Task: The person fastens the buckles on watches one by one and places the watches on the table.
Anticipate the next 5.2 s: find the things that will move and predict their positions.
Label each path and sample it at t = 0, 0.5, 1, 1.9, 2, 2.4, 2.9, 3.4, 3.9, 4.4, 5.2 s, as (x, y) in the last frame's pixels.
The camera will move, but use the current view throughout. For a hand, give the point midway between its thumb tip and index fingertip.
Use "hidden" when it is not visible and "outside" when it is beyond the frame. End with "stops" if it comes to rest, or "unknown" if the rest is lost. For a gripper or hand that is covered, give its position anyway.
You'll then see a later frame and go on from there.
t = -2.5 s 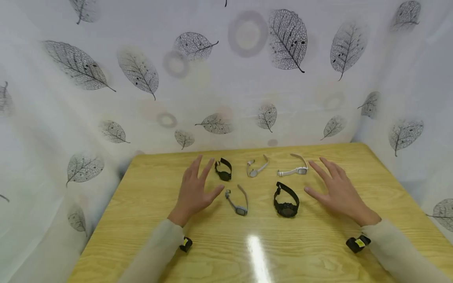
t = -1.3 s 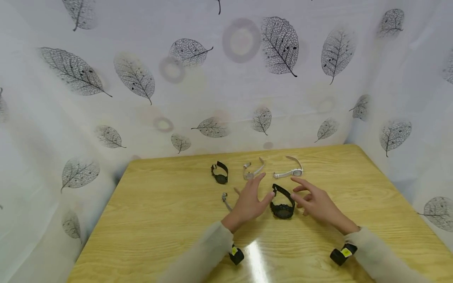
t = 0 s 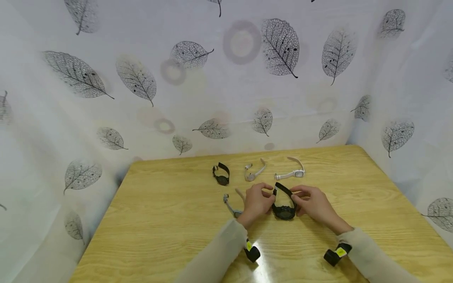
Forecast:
large black sports watch: (284, 207) (286, 204) (283, 203) (279, 200) (280, 200) (279, 200) (278, 200) (277, 200) stops
left hand: (274, 194) (279, 190) (276, 186) (272, 186) (272, 186) (274, 186) (274, 187) (273, 186) (272, 186) (271, 188) (270, 185)
right hand: (290, 194) (292, 188) (292, 183) (288, 186) (287, 187) (286, 189) (284, 188) stops

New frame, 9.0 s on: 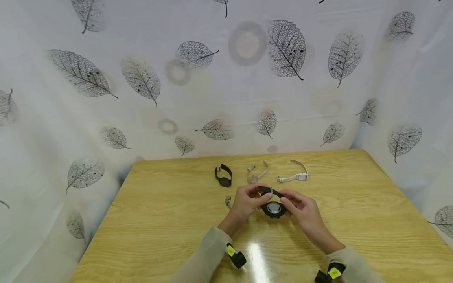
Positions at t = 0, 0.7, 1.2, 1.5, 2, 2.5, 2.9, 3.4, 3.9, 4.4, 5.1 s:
large black sports watch: (273, 204) (274, 206) (275, 204) (276, 202) (278, 205) (277, 205) (275, 200) (277, 198) stops
left hand: (271, 192) (275, 194) (276, 192) (278, 192) (281, 195) (276, 199) (277, 191) (278, 193) (278, 195) (280, 193) (281, 192)
right hand: (280, 196) (280, 195) (281, 194) (284, 187) (270, 186) (266, 188) (274, 181) (288, 177) (290, 177) (291, 175) (291, 173)

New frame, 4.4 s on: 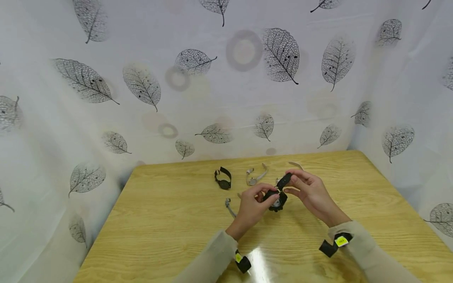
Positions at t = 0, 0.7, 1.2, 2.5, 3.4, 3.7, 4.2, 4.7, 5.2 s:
large black sports watch: (277, 198) (278, 198) (277, 199) (276, 199) (271, 199) (270, 198) (266, 199) stops
left hand: (278, 193) (279, 192) (279, 193) (275, 193) (266, 191) (263, 190) (262, 188) (263, 190) (260, 188)
right hand: (288, 175) (288, 174) (288, 175) (282, 178) (279, 180) (280, 178) (271, 187) (270, 192) (274, 189)

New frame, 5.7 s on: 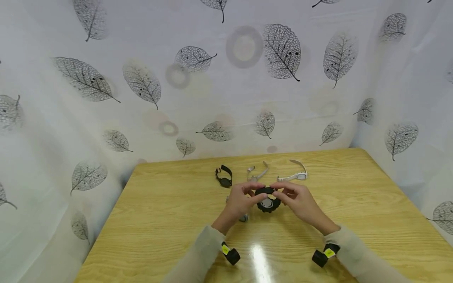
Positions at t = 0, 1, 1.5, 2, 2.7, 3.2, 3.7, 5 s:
large black sports watch: (268, 201) (267, 198) (269, 196) (282, 195) (286, 199) stops
left hand: (266, 191) (262, 182) (263, 181) (273, 189) (278, 193) (280, 195) (280, 195) (262, 182)
right hand: (273, 190) (277, 189) (279, 188) (291, 187) (294, 195) (294, 195) (294, 195) (285, 183)

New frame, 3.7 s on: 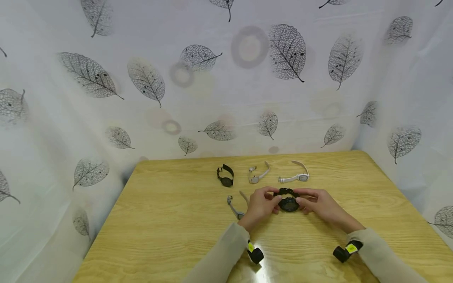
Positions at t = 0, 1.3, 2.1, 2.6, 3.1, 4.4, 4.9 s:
left hand: (281, 195) (265, 182) (234, 182) (229, 188) (232, 196) (232, 201) (232, 196)
right hand: (295, 195) (287, 183) (257, 188) (248, 195) (245, 201) (244, 201) (245, 194)

